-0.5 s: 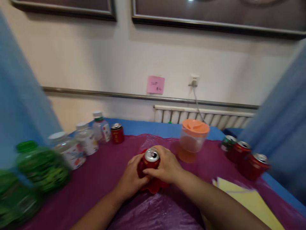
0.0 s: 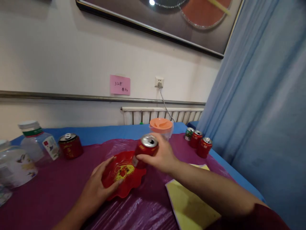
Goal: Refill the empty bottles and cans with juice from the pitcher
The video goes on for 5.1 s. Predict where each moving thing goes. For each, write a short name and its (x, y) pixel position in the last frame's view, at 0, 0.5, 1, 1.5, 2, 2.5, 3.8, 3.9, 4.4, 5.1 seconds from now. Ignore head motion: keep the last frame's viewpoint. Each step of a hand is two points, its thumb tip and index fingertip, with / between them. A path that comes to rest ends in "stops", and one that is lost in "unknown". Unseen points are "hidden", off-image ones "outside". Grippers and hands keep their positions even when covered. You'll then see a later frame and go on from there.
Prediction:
red can with silver top: (146, 150) (218, 156) (217, 158) (218, 162) stops
yellow cloth: (191, 204) (191, 204) (191, 204) (195, 198) (188, 198) (197, 200) stops
left hand: (120, 177)/(114, 159) (116, 170)/(111, 156) (116, 170)/(111, 158) (117, 172)/(114, 160) (116, 173)/(114, 160) (111, 177)/(111, 167) (71, 159)/(76, 159) (70, 157)/(75, 157) unknown
right hand: (136, 158)/(145, 139) (213, 151)/(221, 147) (214, 153)/(229, 148) (196, 214)/(192, 214) (195, 215)/(192, 211) (135, 167)/(133, 176) outside outside outside outside

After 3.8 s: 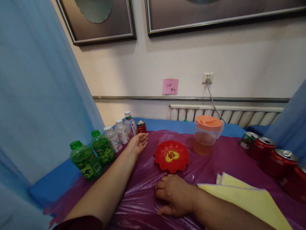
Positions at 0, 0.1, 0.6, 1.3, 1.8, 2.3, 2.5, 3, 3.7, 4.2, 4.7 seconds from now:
red can with black rim: (142, 128) (142, 128) (142, 128) (143, 126) (144, 125) (173, 138) (181, 146) (176, 149) (166, 143) stops
right hand: (157, 220)/(161, 201) (157, 220)/(161, 201) (157, 220)/(161, 201) (152, 209)/(158, 195) (155, 198)/(159, 191) (174, 153)/(187, 138) (176, 153)/(188, 139) (173, 158)/(181, 141) (192, 133)/(192, 125) (231, 117)/(233, 117) unknown

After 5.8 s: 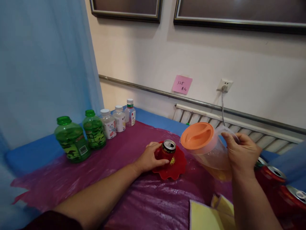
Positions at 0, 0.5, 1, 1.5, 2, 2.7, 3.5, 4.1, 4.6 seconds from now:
clear pitcher with orange lid: (208, 151) (203, 154) (200, 155) (198, 157) stops
left hand: (169, 163)/(167, 147) (169, 166)/(168, 149) (169, 167)/(168, 149) (169, 168)/(168, 151) stops
right hand: (223, 131)/(228, 141) (217, 134)/(223, 143) (215, 136)/(222, 143) (213, 137)/(221, 144) stops

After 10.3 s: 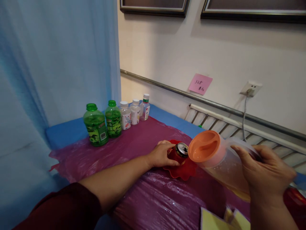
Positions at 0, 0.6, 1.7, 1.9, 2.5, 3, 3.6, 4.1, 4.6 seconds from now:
clear pitcher with orange lid: (220, 162) (221, 161) (220, 162) (220, 161) (219, 162) (219, 161) (217, 158) (220, 157) (223, 156)
left hand: (180, 168)/(180, 149) (180, 167)/(180, 149) (181, 167)/(181, 150) (180, 167)/(181, 149) (180, 167)/(181, 150) (180, 167)/(180, 149) (180, 166)/(180, 149) (179, 162)/(179, 143) (178, 161)/(178, 142)

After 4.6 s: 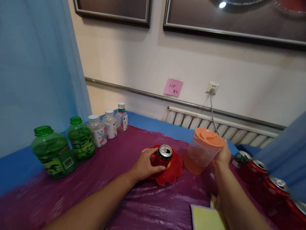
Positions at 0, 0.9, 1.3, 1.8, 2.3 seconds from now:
red can with black rim: (164, 158) (164, 157) (166, 157) (206, 167) outside
left hand: (164, 169)/(162, 149) (165, 169)/(163, 151) (166, 171)/(164, 149) (163, 154)/(162, 144) (164, 153)/(163, 144)
right hand: (224, 139)/(219, 140) (161, 165)/(167, 145) (163, 158)/(169, 145) (205, 166)/(212, 153) outside

